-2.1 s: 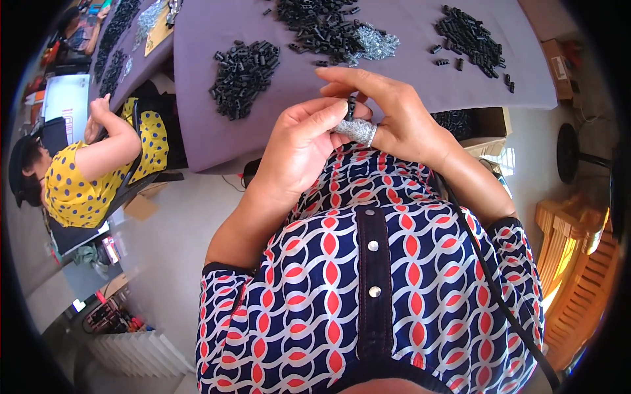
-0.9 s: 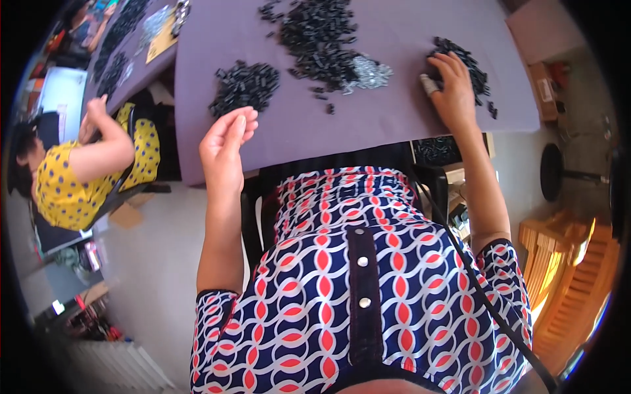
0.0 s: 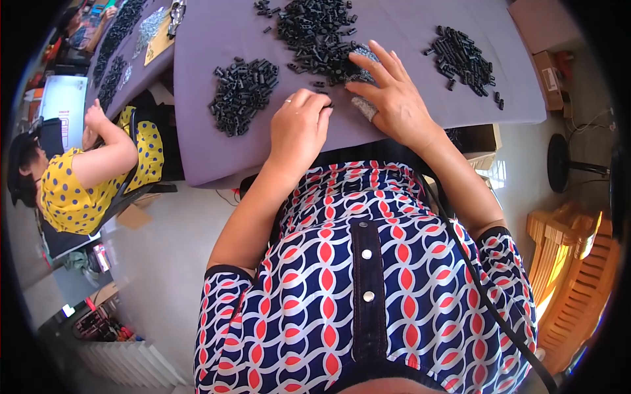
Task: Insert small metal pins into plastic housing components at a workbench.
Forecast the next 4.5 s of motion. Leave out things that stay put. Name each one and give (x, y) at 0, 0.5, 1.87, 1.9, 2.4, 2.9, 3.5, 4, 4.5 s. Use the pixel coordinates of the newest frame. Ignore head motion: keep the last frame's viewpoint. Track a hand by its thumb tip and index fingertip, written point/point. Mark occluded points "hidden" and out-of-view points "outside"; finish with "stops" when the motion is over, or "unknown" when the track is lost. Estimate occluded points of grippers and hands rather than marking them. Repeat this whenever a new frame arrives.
small black plastic housing: (328, 104) (317, 114) (335, 136) (335, 137) (338, 155) (331, 143) (335, 144) (329, 151) (297, 121)
left hand: (328, 110)/(325, 102) (314, 117)/(313, 113) (333, 136)/(336, 129) (332, 139)/(335, 132) (337, 162)/(340, 157) (330, 151)/(333, 143) (333, 151)/(334, 140) (318, 151)/(321, 144) (298, 126)/(299, 120)
right hand: (376, 105)/(354, 87) (366, 97)/(354, 86) (346, 135)/(348, 130) (347, 138)/(349, 133) (347, 162)/(344, 150) (342, 148)/(340, 139) (346, 147)/(346, 141) (335, 144)/(332, 136) (331, 94)/(326, 89)

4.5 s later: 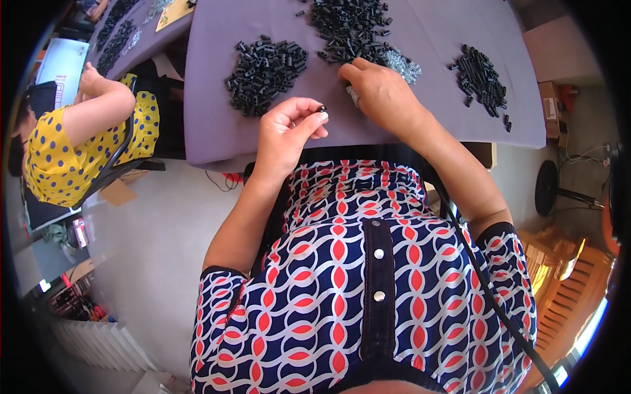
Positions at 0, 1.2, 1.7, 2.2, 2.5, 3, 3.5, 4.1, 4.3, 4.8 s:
small black plastic housing: (321, 109) (360, 128) (365, 143) (364, 119) (371, 125) (371, 140) (373, 148) hidden hidden hidden
small black plastic tube: hidden (367, 127) (368, 119) (369, 112) (373, 119) (373, 131) hidden hidden hidden hidden
small black plastic housing: (349, 76) (349, 76) (349, 76) (349, 76) (349, 76) (349, 76) (349, 76) (347, 74) (343, 86) (340, 104)
left hand: (321, 114)/(323, 109) (358, 132)/(359, 125) (353, 137)/(363, 138) (359, 122)/(362, 118) (362, 124)/(369, 122) unknown
right hand: (357, 89)/(353, 82) (378, 134)/(375, 127) (397, 149)/(375, 139) (378, 144)/(367, 97) (373, 139)/(365, 107) (366, 148)/(364, 121) (371, 157)/(364, 127) (437, 90)/(440, 67) (403, 102)/(388, 79) (404, 113)/(389, 94)

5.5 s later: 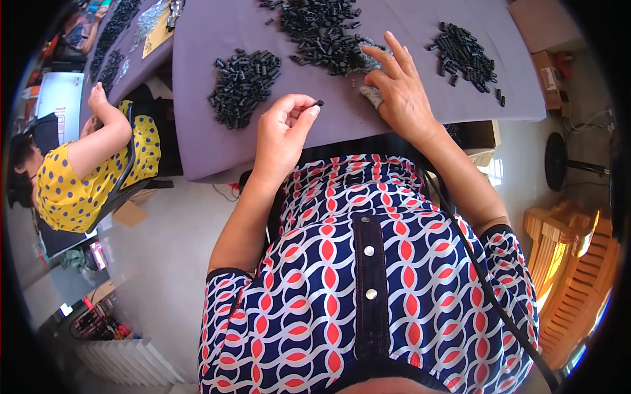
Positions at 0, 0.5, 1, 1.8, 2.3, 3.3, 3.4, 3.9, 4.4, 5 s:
small black plastic housing: (318, 103) (342, 110) (345, 123) (291, 110) (292, 111) (329, 118) (336, 119) (341, 128) (339, 132) (346, 115)
small black plastic tube: hidden hidden hidden hidden hidden (337, 110) (344, 113) (346, 124) (347, 117) (348, 108)
left hand: (315, 111)/(314, 106) (336, 116)/(339, 112) (341, 126)/(343, 123) (292, 115)/(295, 110) (295, 118)/(297, 112) (325, 124)/(328, 120) (331, 124)/(333, 122) (328, 127)/(337, 128) (331, 131)/(339, 132) (338, 118)/(342, 112)
right hand: (387, 91)/(373, 82) (352, 116)/(351, 111) (354, 124)/(352, 118) (303, 58)/(294, 51) (327, 54)/(313, 46) (348, 110)/(337, 104) (353, 114)/(342, 109) (351, 129)/(345, 122) (360, 134)/(341, 123) (346, 133)/(331, 93)

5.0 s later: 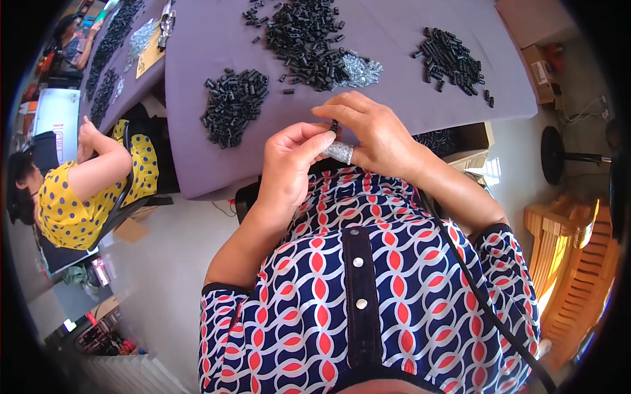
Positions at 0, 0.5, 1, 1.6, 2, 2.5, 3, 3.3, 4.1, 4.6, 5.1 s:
small black plastic housing: (333, 131) (340, 145) (337, 147) (338, 162) (336, 163) hidden hidden hidden hidden hidden hidden
small black plastic tube: (335, 123) (342, 134) (338, 137) (339, 150) (336, 154) hidden hidden hidden hidden hidden hidden
small black plastic housing: (288, 92) (288, 92) (288, 92) (288, 92) (288, 92) (293, 99) (298, 106) (307, 122) (320, 128) (311, 131) (283, 120)
small black plastic tube: hidden hidden hidden hidden hidden hidden hidden (282, 77) (282, 77) (282, 77) (296, 89)
left hand: (326, 134)/(330, 128) (328, 137)/(345, 137) (328, 144)/(348, 144) (324, 156)/(347, 154) (324, 153)/(342, 153) (284, 93)/(283, 80) (294, 107)/(292, 101) (305, 127)/(307, 119) (318, 133)/(321, 125) (306, 137)/(308, 128) (283, 124)/(281, 117)
right hand: (335, 147)/(318, 110) (338, 159)/(319, 122) (336, 168)/(316, 124) (331, 177)/(312, 140) (329, 179)/(313, 143) (424, 80)/(423, 52) (374, 109)/(358, 92) (355, 101)/(347, 93) (327, 123)/(324, 121) (324, 130)/(319, 127) (297, 77)/(282, 74)

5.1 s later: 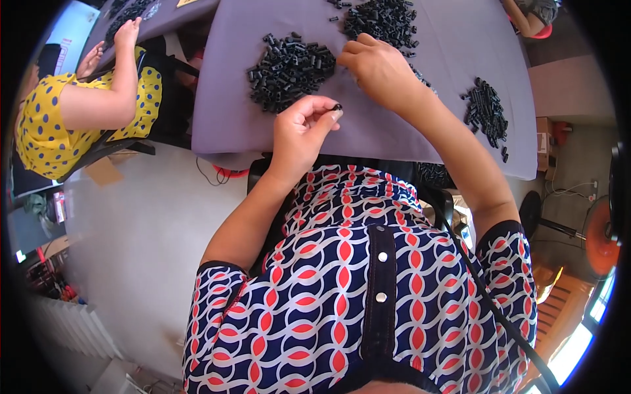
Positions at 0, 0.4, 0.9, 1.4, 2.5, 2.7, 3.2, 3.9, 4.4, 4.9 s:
small black plastic housing: (336, 107) (335, 109) (394, 131) (403, 147) (400, 174) (401, 180) (402, 152) (405, 153) (407, 153) (407, 163)
small black plastic tube: (364, 84) (377, 101) (395, 127) (398, 146) hidden hidden (398, 148) (398, 148) (398, 148) (399, 154)
left hand: (336, 111)/(335, 104) (335, 115)/(335, 109) (378, 135)/(378, 127) (381, 148)/(383, 142) (378, 170)/(380, 169) (379, 173)/(384, 173) (382, 155)/(383, 150) (384, 151)/(384, 145) (387, 150)/(389, 144) (381, 153)/(392, 153)
right hand: (359, 72)/(346, 63) (367, 86)/(356, 75) (401, 131)/(396, 121) (403, 147)/(398, 139) (406, 182)/(399, 171) (411, 188)/(397, 177) (407, 158)/(404, 126) (395, 154)/(395, 136) (392, 160)/(392, 139) (381, 170)/(388, 144)

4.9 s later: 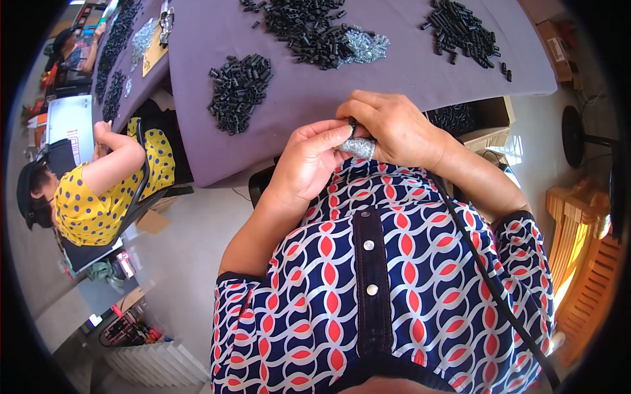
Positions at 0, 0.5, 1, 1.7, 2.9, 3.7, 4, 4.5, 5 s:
pile of black plastic assemblies: (461, 33) (461, 33) (461, 33) (461, 33) (462, 49) (481, 62) (491, 75) (506, 86) hidden
small black plastic housing: (351, 131) (374, 88) hidden hidden hidden hidden hidden hidden hidden
small black plastic tube: (353, 122) (377, 80) hidden hidden hidden hidden hidden hidden hidden
left hand: (339, 129)/(355, 122) (330, 108)/(328, 97) (273, 110)/(273, 104) (282, 110)/(281, 101) (493, 73)/(485, 22) (520, 64)/(503, 32) (529, 72)/(509, 41) (536, 71)/(520, 55) (501, 65)/(493, 61)
right hand: (349, 145)/(343, 115) (382, 90)/(371, 61) (420, 40)/(416, 16) (453, 46)/(443, 23) (482, 47)/(477, 29) (503, 50)/(499, 36) (517, 66)/(511, 57) (542, 82)/(535, 70) (510, 91)/(515, 85)

